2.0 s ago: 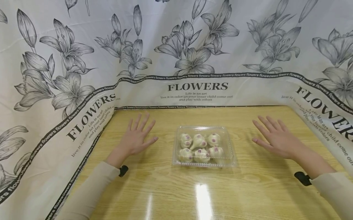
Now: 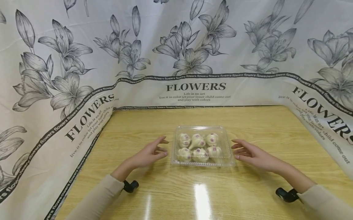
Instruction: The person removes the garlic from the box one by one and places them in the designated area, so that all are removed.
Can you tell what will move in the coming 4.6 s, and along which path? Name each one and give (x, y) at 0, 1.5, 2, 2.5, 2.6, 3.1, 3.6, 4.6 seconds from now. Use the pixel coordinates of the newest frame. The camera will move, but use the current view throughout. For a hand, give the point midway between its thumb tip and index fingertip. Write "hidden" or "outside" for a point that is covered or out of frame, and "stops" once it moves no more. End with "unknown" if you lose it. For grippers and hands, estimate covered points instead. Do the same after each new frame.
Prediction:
left hand: (173, 144) (178, 159) (178, 158) (179, 162) stops
right hand: (238, 147) (237, 161) (238, 164) (237, 164) stops

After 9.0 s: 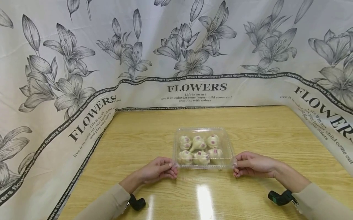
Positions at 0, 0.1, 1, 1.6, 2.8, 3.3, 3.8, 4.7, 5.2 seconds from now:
left hand: (181, 167) (181, 167) (181, 167) (180, 168) (179, 167) (178, 152) (183, 143) (188, 147) (188, 148)
right hand: (239, 167) (239, 167) (239, 166) (238, 166) (237, 163) (235, 145) (228, 139) (219, 140) (217, 141)

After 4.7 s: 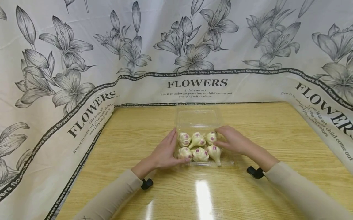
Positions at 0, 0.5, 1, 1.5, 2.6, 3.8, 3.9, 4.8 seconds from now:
white garlic bulb with purple marks: (212, 138) (211, 139) (211, 139) (211, 138) (215, 133) (235, 123) (236, 122) (236, 116)
right hand: (219, 136) (217, 138) (216, 138) (216, 137) (220, 132) (239, 122) (239, 121) (239, 114)

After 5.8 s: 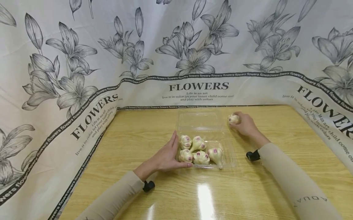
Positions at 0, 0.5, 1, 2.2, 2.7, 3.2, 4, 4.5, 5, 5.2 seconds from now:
right hand: (237, 119) (236, 119) (240, 118) (243, 127) (234, 133) (226, 142) (217, 152) (219, 154) (221, 155) (222, 155)

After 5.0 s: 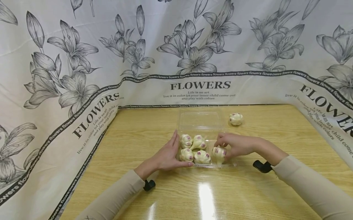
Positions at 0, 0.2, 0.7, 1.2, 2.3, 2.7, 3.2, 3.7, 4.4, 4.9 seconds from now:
white garlic bulb with purple marks: (219, 153) (219, 154) (218, 156) (218, 157) (220, 148) (219, 147) (219, 148) (220, 145) (234, 136) (242, 133)
right hand: (223, 155) (224, 154) (224, 154) (223, 157) (222, 149) (221, 148) (222, 147) (224, 144) (238, 137) (247, 132)

